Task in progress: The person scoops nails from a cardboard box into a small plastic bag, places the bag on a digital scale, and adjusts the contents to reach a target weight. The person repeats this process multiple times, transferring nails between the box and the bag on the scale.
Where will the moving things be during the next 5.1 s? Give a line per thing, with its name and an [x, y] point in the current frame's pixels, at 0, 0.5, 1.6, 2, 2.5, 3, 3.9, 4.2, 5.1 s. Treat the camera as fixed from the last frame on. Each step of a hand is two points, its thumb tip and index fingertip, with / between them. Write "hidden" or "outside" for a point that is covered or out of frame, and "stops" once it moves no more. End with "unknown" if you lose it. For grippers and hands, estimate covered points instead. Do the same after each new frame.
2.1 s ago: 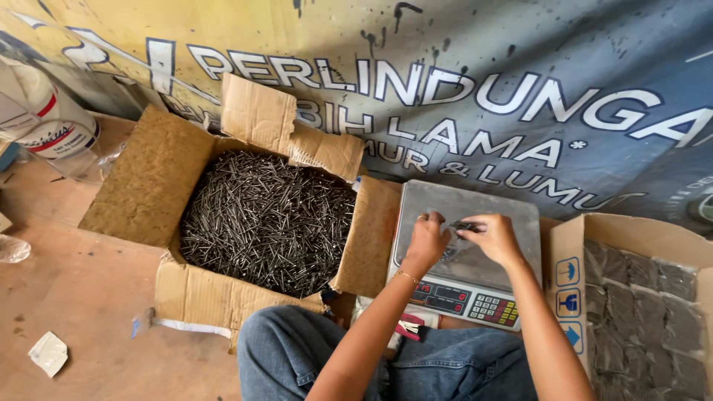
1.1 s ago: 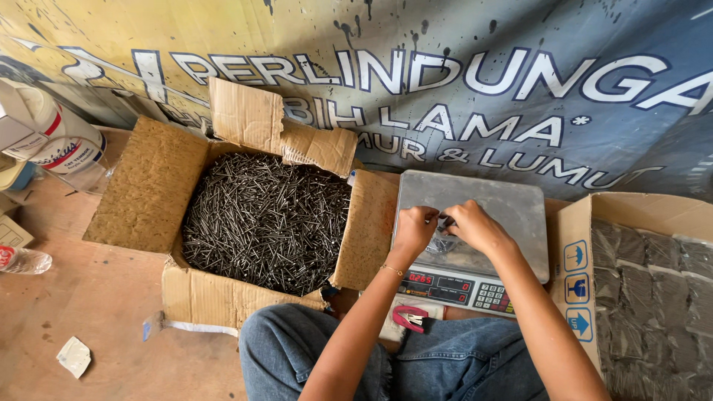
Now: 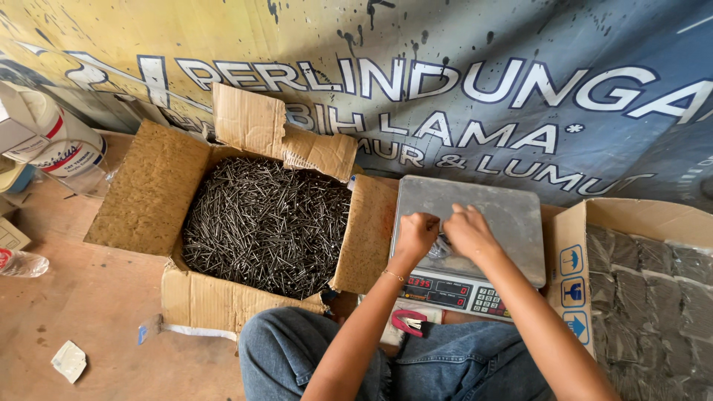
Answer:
left hand: [436, 225]/[439, 221] [438, 225]/[439, 221] [432, 224]/[433, 219] [431, 226]/[432, 222] [436, 224]/[439, 220] [436, 224]/[439, 220] [380, 218]/[382, 210] [253, 254]/[238, 249] [245, 265]/[221, 257]
right hand: [447, 219]/[443, 220] [448, 226]/[457, 221] [440, 230]/[442, 239] [444, 232]/[441, 241] [448, 240]/[445, 240] [441, 246]/[445, 241] [446, 222]/[438, 215] [359, 230]/[352, 222] [284, 276]/[282, 254]

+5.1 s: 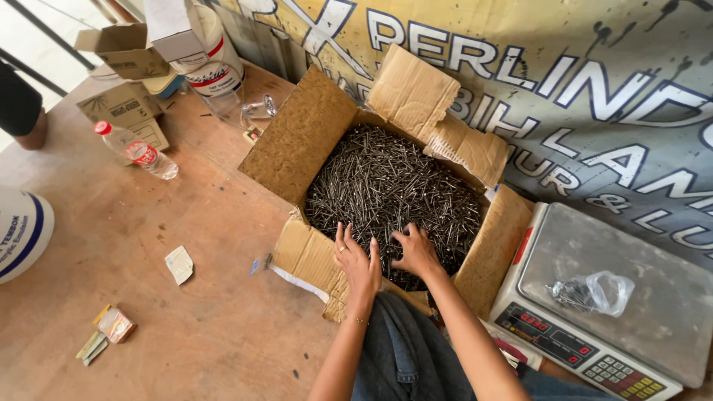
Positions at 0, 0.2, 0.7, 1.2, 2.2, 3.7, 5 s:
handful of dark nails: hidden hidden [397, 251] [414, 230] [417, 247] [569, 247] [612, 279]
left hand: [375, 241]/[352, 225] [376, 241]/[353, 225] [379, 241]/[359, 226] [377, 243]/[359, 229] [377, 242]/[359, 229] [468, 248]/[466, 241] [575, 264]/[573, 251]
right hand: [392, 260]/[394, 237] [397, 259]/[393, 241] [402, 260]/[396, 253] [405, 240]/[405, 226] [410, 231]/[408, 231] [565, 245]/[558, 238] [612, 290]/[612, 291]

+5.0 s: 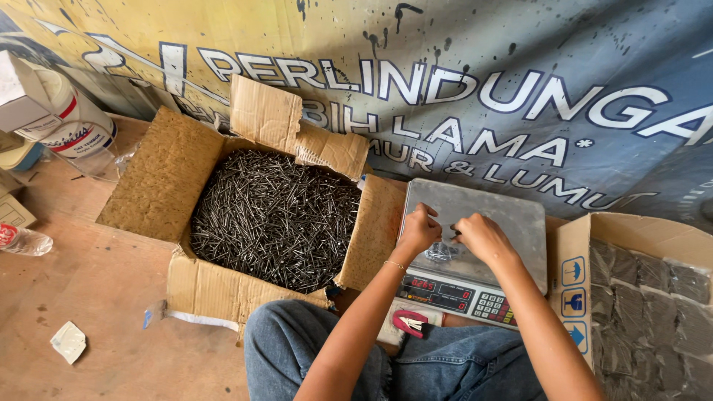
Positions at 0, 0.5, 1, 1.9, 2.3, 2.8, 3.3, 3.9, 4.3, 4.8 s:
handful of dark nails: hidden hidden hidden [297, 258] [298, 234] [303, 227] [418, 203] [469, 223] [463, 229] [454, 232]
left hand: [435, 228]/[432, 217] [327, 221]/[319, 216] [265, 248]/[253, 242] [266, 250]/[254, 242] [266, 251]/[254, 243] [267, 252]/[256, 245] [318, 236]/[312, 228] [447, 225]/[445, 221] stops
right hand: [457, 241]/[459, 242] [367, 237]/[363, 227] [299, 274]/[289, 247] [301, 265]/[294, 256] [295, 241]/[289, 234] [290, 236]/[293, 225] [410, 209]/[413, 199] [460, 230]/[462, 217] [469, 241]/[463, 236] [459, 240]/[454, 241]

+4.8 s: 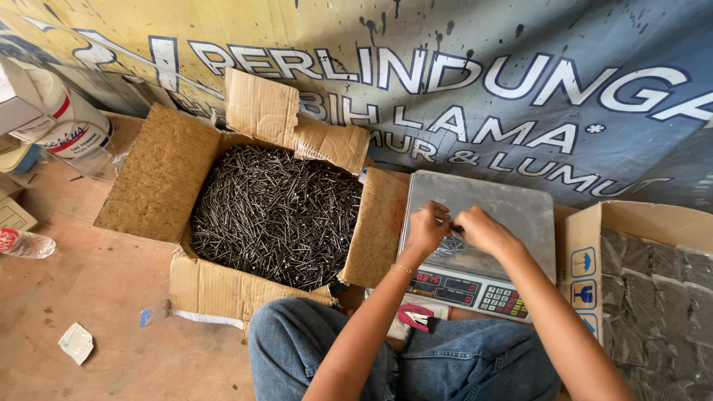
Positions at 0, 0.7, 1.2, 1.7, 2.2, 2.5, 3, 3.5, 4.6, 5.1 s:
left hand: [446, 221]/[445, 212] [444, 229]/[443, 218] [443, 227]/[442, 218] [443, 226]/[442, 215] [444, 228]/[443, 216] [443, 228]/[445, 217] [447, 232]/[447, 219] [444, 231]/[446, 218] [266, 270]/[231, 257] [265, 271]/[233, 254]
right hand: [462, 235]/[456, 237] [461, 229]/[461, 237] [457, 232]/[462, 239] [460, 247]/[457, 248] [464, 234]/[451, 238] [466, 233]/[452, 240] [463, 243]/[464, 245] [458, 242]/[457, 246] [292, 279]/[285, 248] [289, 277]/[288, 254]

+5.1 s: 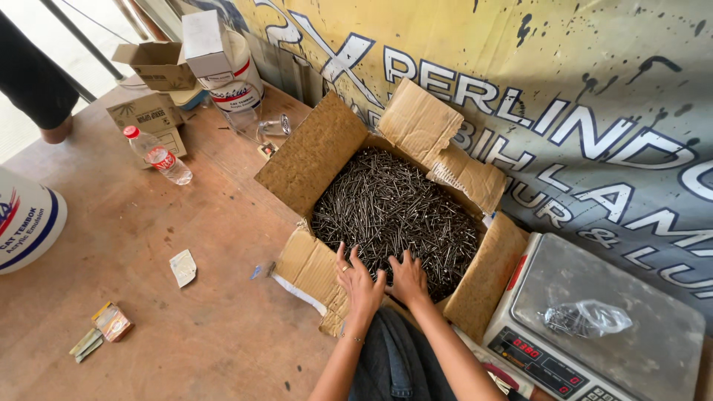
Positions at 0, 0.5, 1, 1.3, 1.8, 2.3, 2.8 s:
handful of dark nails: hidden hidden [409, 271] [421, 263] [421, 253] [428, 249] [588, 279]
left hand: [382, 274]/[360, 247] [380, 273]/[363, 250] [378, 274]/[364, 251] [377, 274]/[364, 251] [376, 273]/[364, 251] [375, 273]/[365, 254] [424, 273]/[425, 259]
right hand: [386, 285]/[392, 263] [391, 286]/[389, 265] [404, 280]/[402, 265] [416, 274]/[412, 260] [414, 261]/[410, 249] [418, 258]/[417, 247] [576, 287]/[586, 275]

